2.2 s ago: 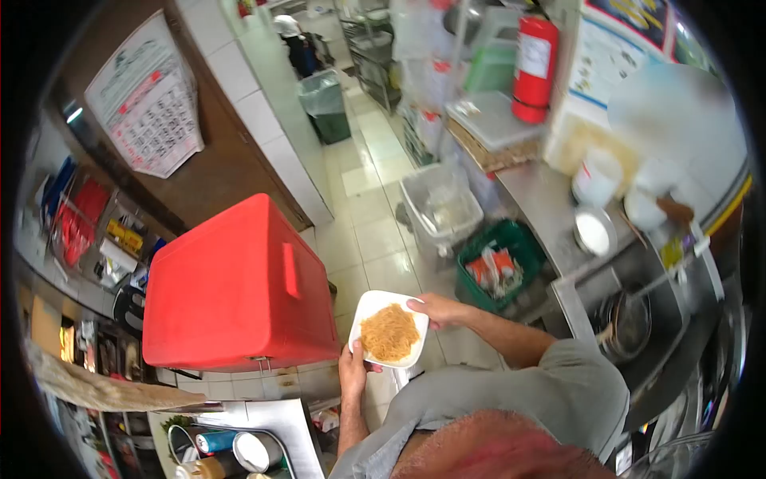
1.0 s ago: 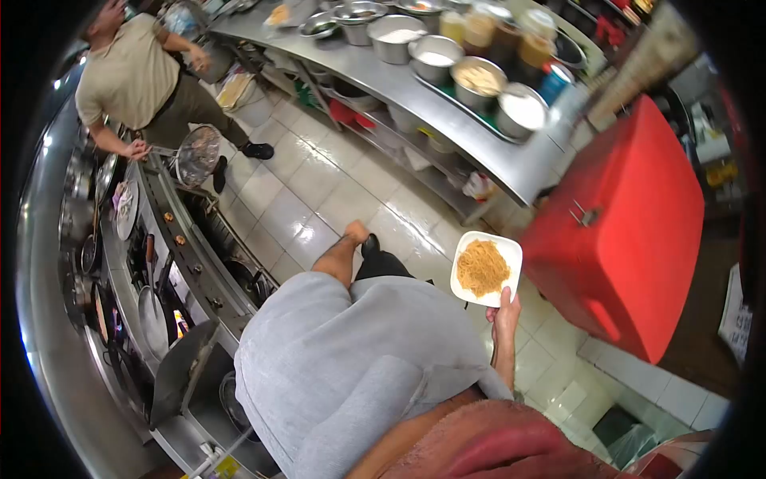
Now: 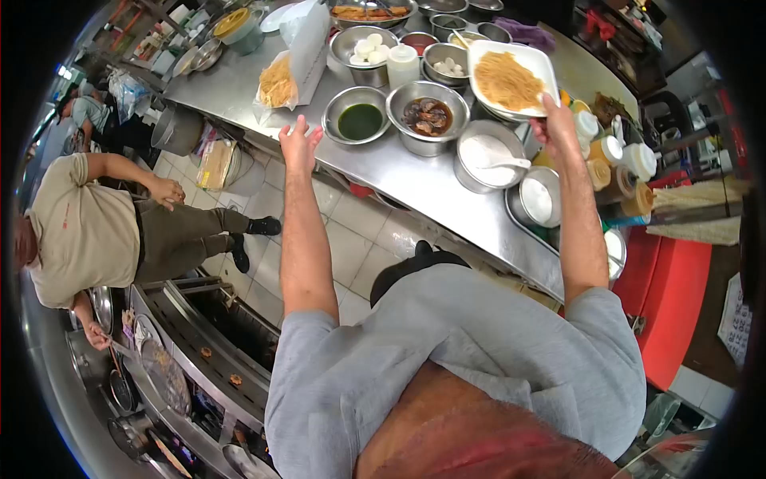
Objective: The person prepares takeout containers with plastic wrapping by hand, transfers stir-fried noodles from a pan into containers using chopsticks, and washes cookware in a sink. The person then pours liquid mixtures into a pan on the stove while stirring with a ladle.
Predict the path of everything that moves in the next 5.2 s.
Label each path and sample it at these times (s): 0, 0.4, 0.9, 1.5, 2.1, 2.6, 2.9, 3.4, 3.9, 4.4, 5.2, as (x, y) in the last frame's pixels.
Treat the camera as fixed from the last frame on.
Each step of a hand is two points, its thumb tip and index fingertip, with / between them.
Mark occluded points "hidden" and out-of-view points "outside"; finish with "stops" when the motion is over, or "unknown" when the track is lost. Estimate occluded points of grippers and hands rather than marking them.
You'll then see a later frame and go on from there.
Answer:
white square plate of noodles: (512, 79) (508, 92) (341, 47) hidden hidden hidden hidden hidden hidden hidden hidden
metal ladle with wooden handle: (242, 449) (242, 449) (242, 449) (242, 449) (242, 449) (242, 449) (242, 449) (215, 419) (224, 427) (230, 434) (230, 448)
stove burner knob: hidden hidden hidden hidden hidden (301, 437) (301, 437) (301, 437) (304, 435) (306, 432) outside
left hand: (301, 113)/(290, 122) (285, 95)/(280, 101) (281, 98)/(280, 97) (213, 186)/(224, 194) (251, 254)/(260, 260) (266, 317)/(273, 314) (270, 373)/(276, 368) (317, 440)/(313, 432) (310, 436)/(308, 434) (308, 434)/(307, 432) outside
right hand: (545, 94)/(536, 102) (538, 105)/(546, 115) (279, 89)/(288, 72) (144, 106)/(149, 106) (93, 251)/(97, 255) (202, 381)/(208, 376) (215, 434)/(228, 431) (209, 416)/(209, 417) (222, 429)/(217, 432) (223, 427)/(218, 434) (220, 445)/(223, 440)

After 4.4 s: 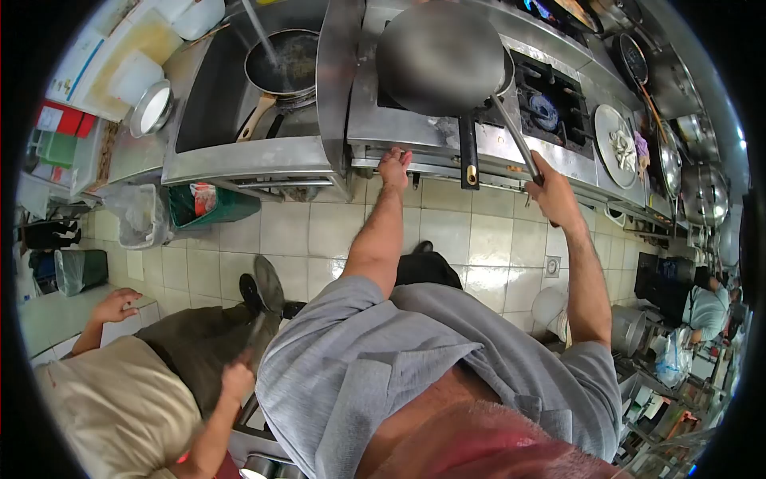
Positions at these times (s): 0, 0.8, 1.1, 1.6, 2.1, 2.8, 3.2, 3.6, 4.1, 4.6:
metal ladle with wooden handle: (511, 129) (509, 111) (486, 93) (439, 53) (439, 53) (439, 53) (439, 53) (439, 53) (439, 53) (457, 128)
metal bowl of white slurry: (152, 109) (152, 109) (152, 109) (159, 113) (179, 89) (258, 48) (266, 22) (258, 19) (238, 19) (165, 95)
left hand: (395, 144)/(397, 144) (269, 105)/(277, 98) (150, 100)/(136, 105) (144, 122)/(140, 120) (157, 94)/(159, 77) (234, 41)/(246, 27) (240, 24)/(249, 10) (231, 26)/(238, 13) (221, 30)/(220, 18) (158, 108)/(150, 103)
right hand: (531, 182)/(536, 151) (537, 160)/(529, 155) (500, 140)/(502, 135) (456, 135)/(471, 138) outside outside outside outside (422, 32)/(446, 24) (442, 111)/(442, 106)

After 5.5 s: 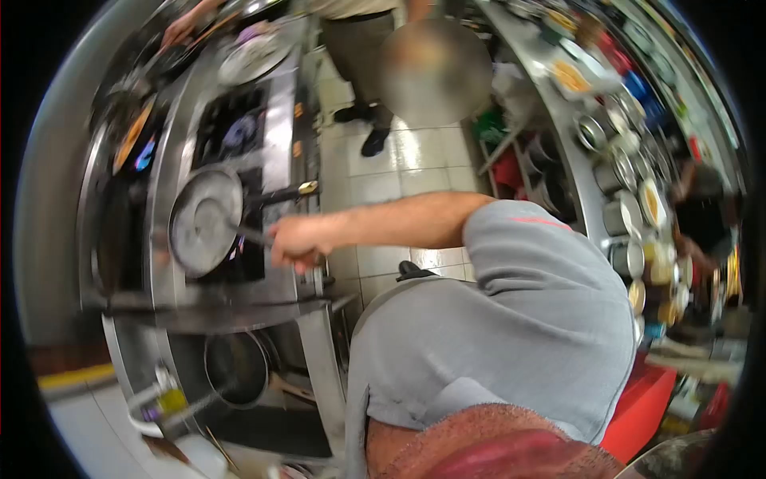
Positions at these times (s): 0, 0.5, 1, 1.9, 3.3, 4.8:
metal ladle with wooden handle: (249, 235) (264, 210) (241, 213) (243, 223) (248, 236) (246, 227)
left hand: (274, 422)/(276, 419) (287, 467)/(287, 474) (217, 442)/(211, 448) (158, 363)/(163, 361) (284, 464)/(285, 473) (288, 469)/(280, 470)
right hand: (279, 257)/(269, 239) (260, 232)/(257, 225) (266, 228)/(260, 213) (273, 260)/(267, 236) (269, 198)/(268, 170) (277, 265)/(274, 257)

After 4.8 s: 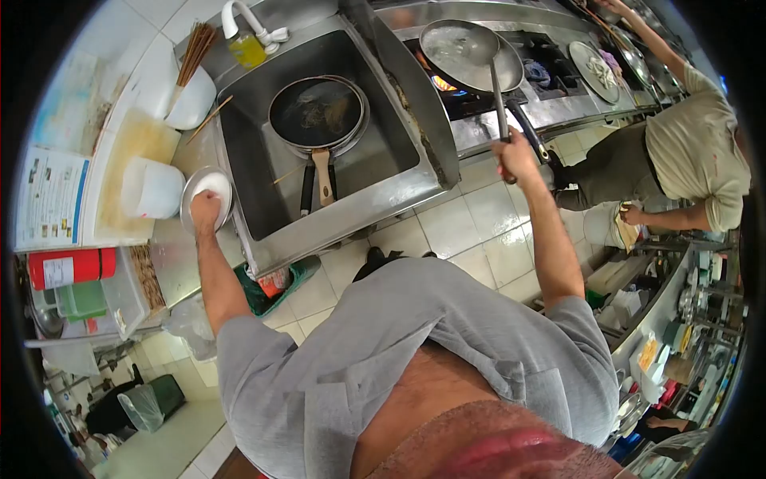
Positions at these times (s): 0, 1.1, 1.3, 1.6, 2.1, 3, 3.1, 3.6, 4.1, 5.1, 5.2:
metal ladle with wooden handle: (499, 102) (490, 105) (497, 100) (486, 95) (504, 95) (515, 110) (510, 109) (511, 104) (501, 110) (504, 114) (505, 107)
metal bowl of white slurry: (208, 199) (208, 199) (208, 199) (208, 199) (211, 193) outside outside (432, 4) stops
left hand: (217, 196)/(210, 187) (218, 199)/(201, 188) (223, 200)/(203, 197) (221, 201)/(214, 193) (212, 216)/(211, 213) outside (406, 2)/outside (409, 5)/outside (412, 6)/outside (410, 4)/outside (411, 4)/outside
right hand: (494, 139)/(496, 134) (501, 134)/(501, 128) (493, 144)/(500, 128) (497, 132)/(498, 125) (514, 134)/(513, 125) (528, 153)/(530, 131) (538, 145)/(533, 129) (528, 148)/(530, 128) (520, 147)/(520, 133) (514, 151)/(518, 136) (529, 135)/(525, 124)

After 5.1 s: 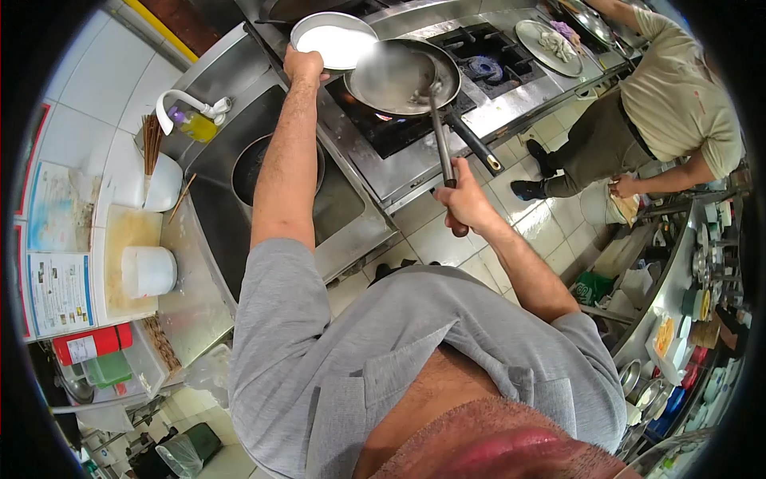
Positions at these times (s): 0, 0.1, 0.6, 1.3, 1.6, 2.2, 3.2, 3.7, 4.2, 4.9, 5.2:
metal ladle with wooden handle: (438, 135) (438, 127) (441, 120) (442, 126) (441, 117) (426, 118) (437, 124) (446, 125) (433, 137) (424, 141) (442, 119)
metal bowl of white slurry: (334, 42) (334, 41) (336, 41) (330, 40) (328, 34) (331, 34) (347, 31) (337, 22) (226, 65) (187, 275) (182, 280)
left hand: (311, 52)/(299, 43) (311, 52)/(298, 43) (315, 51)/(299, 38) (312, 53)/(289, 37) (309, 51)/(291, 38) (312, 53)/(298, 40) (324, 41)/(308, 23) (312, 34)/(288, 20) (212, 101)/(204, 90) (196, 283)/(194, 293) (191, 280)/(193, 286)
right hand: (444, 180)/(450, 160) (457, 159)/(456, 143) (445, 168)/(451, 145) (444, 179)/(452, 159) (451, 163)/(455, 145) (450, 157)/(452, 140) (461, 165)/(462, 149) (450, 175)/(457, 158) (451, 168)/(453, 154) (440, 180)/(446, 153) (456, 166)/(458, 149)

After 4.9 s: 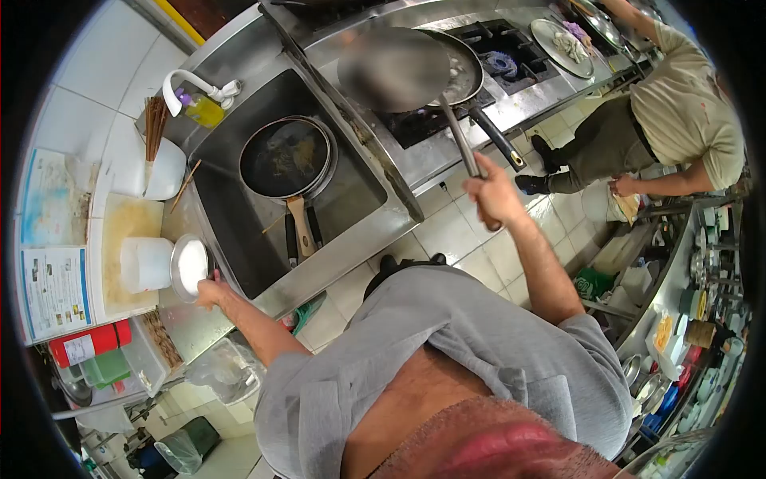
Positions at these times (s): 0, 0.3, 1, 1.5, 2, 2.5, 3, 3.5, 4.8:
metal ladle with wooden handle: (457, 134) (473, 113) (507, 118) (488, 75) (487, 97) (489, 112) (481, 99) (487, 119) (454, 99)
metal bowl of white slurry: (191, 267) (186, 273) (211, 267) (211, 267) (211, 267) (211, 267) (211, 267) (211, 267) (191, 269)
left hand: (203, 275)/(199, 286) (198, 273)/(199, 279) (509, 143)/(499, 140) (480, 155)/(468, 153) (424, 174)/(430, 170) (424, 173)/(427, 167) (427, 171)/(429, 168) (427, 171)/(430, 167) (199, 275)/(199, 274)
right hand: (473, 173)/(476, 147) (486, 161)/(486, 144) (539, 146)/(524, 136) (534, 128)/(524, 101) (518, 140)/(507, 120) (518, 162)/(508, 137) (509, 139)/(500, 124) (544, 177)/(531, 148) (489, 147)/(484, 129)

